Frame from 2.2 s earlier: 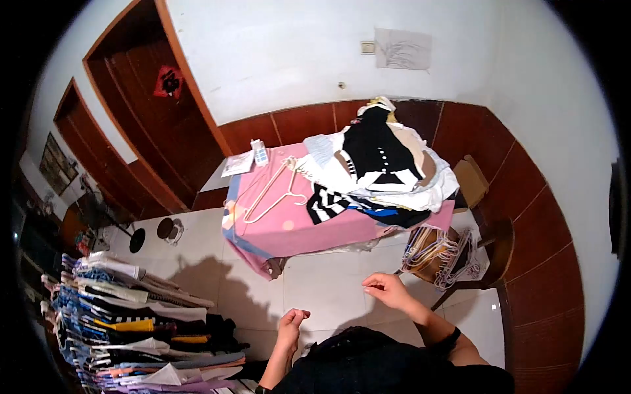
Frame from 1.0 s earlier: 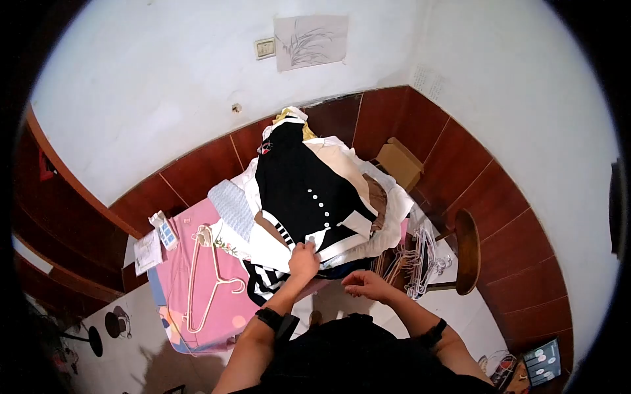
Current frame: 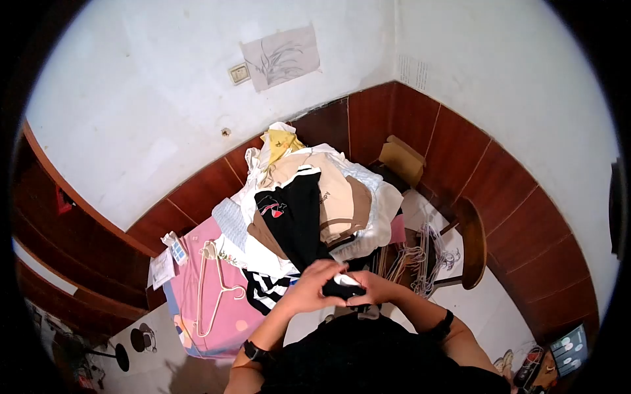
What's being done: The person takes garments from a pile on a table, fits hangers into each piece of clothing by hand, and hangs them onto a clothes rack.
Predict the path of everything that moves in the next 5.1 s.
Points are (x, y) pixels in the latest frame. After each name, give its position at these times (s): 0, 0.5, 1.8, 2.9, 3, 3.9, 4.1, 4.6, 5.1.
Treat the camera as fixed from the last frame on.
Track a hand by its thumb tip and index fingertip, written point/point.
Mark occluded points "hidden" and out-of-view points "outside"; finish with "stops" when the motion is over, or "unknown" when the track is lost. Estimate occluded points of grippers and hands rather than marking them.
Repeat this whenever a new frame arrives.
black top with white collar: (304, 240) (319, 290) (271, 381) (224, 372) (221, 362) (202, 331) (205, 330) (198, 348) (196, 387)
white plastic hanger: (213, 288) (213, 288) (213, 288) (213, 288) (213, 288) (214, 295) (214, 295) (185, 297) (202, 355)
left hand: (342, 294)/(343, 259) (356, 336)/(352, 322) outside (203, 390)/(204, 383) (204, 380)/(205, 374) (199, 335)/(203, 334) (199, 330)/(202, 329) (185, 350)/(186, 343) (171, 390)/(170, 385)
right hand: (346, 302)/(337, 285) (384, 341)/(362, 323) (254, 387)/(240, 382) (228, 347)/(222, 340) (221, 335)/(219, 331) (219, 295)/(219, 296) (220, 295)/(221, 296) (174, 310)/(176, 305) (202, 356)/(191, 350)

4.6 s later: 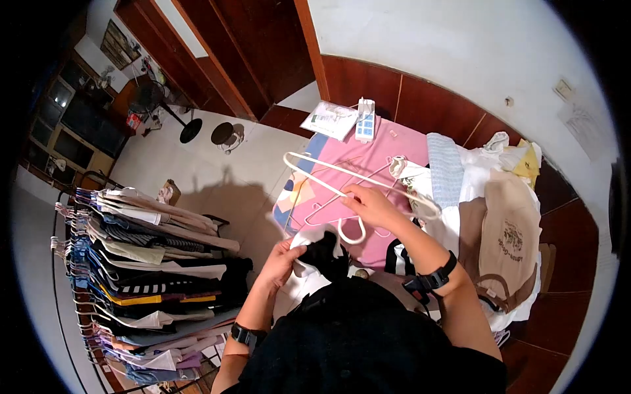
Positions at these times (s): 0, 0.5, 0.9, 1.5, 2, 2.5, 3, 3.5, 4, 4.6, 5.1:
black top with white collar: (319, 256) (264, 288) (228, 302) (303, 380) outside (316, 379) (319, 377) (341, 388) outside outside outside
white plastic hanger: (359, 193) (333, 292) (289, 317) (305, 340) (333, 373) (318, 380) (292, 343) (314, 361) (312, 356) (350, 347) (349, 366)
left hand: (304, 245)/(312, 239) (237, 267)/(242, 262) (250, 314)/(241, 310) (297, 353)/(294, 345) outside outside (263, 374)/(259, 371) (288, 359)/(284, 356) (261, 364)/(256, 359) (276, 362)/(277, 353) (321, 391)/(306, 387)
right hand: (343, 201)/(346, 195) (351, 313)/(344, 293) (291, 330)/(285, 318) (318, 349)/(328, 336) (397, 321)/(394, 312) (341, 331)/(353, 325) (403, 338)/(403, 326) (396, 391)/(397, 384) (397, 376)/(396, 374) (435, 380)/(435, 375) (436, 385)/(435, 379)

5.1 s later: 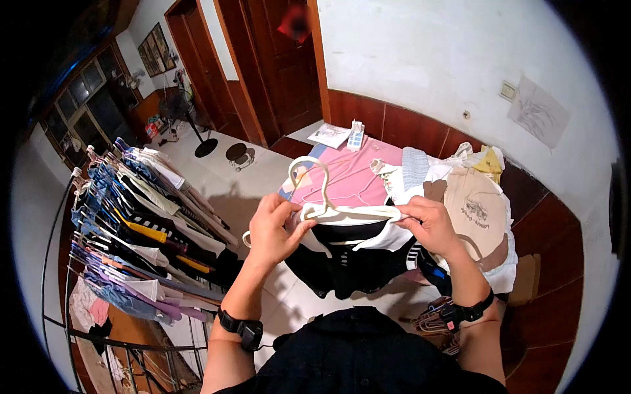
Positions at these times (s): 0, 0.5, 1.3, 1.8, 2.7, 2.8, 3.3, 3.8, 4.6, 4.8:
black top with white collar: (345, 260) (363, 258) (347, 268) (283, 290) (214, 326) (212, 323) (199, 316) (224, 311) (206, 297) (189, 311)
white plastic hanger: (329, 217) (335, 221) (319, 223) (253, 247) (179, 283) (176, 279) (174, 286) (181, 252) (170, 262) (152, 280)
left hand: (306, 221)/(297, 208) (310, 226)/(310, 220) (276, 234)/(272, 215) (221, 251)/(219, 245) (165, 287)/(163, 280) (158, 291)/(156, 284) (144, 307)/(135, 307) (158, 281)/(157, 274) (148, 294)/(147, 292) (136, 308)/(135, 307)
right hand: (400, 221)/(395, 209) (407, 221)/(402, 210) (390, 220)/(382, 210) (329, 236)/(317, 228) (223, 264)/(219, 247) (237, 266)/(231, 257) (254, 243)/(244, 241) (240, 222)/(244, 216) (215, 221)/(214, 219) (194, 245)/(193, 243)

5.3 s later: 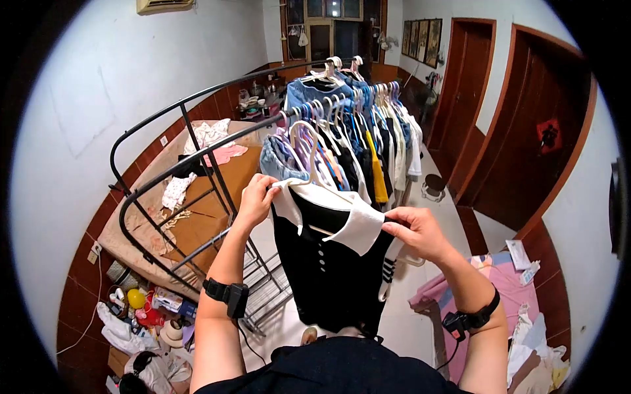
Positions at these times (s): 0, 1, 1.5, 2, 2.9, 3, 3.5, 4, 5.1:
black top with white collar: (327, 260) (292, 201) (287, 250) (287, 250) hidden hidden hidden hidden hidden
white plastic hanger: (315, 195) (289, 155) hidden hidden hidden hidden hidden hidden hidden
beige T-shirt with brown sleeves: (534, 376) (534, 376) (534, 376) (534, 376) (534, 376) (534, 393) (531, 393) (530, 393) outside
left hand: (277, 185)/(276, 181) (272, 154)/(272, 146) (291, 232)/(290, 233) (421, 318)/(420, 316) (514, 390)/(516, 387) (513, 393)/(519, 390) (516, 392)/(517, 391) outside (514, 390)/(513, 384)
right hand: (386, 224)/(383, 220) (314, 182)/(318, 179) (406, 266)/(407, 263) (459, 366)/(459, 363) outside outside outside outside outside

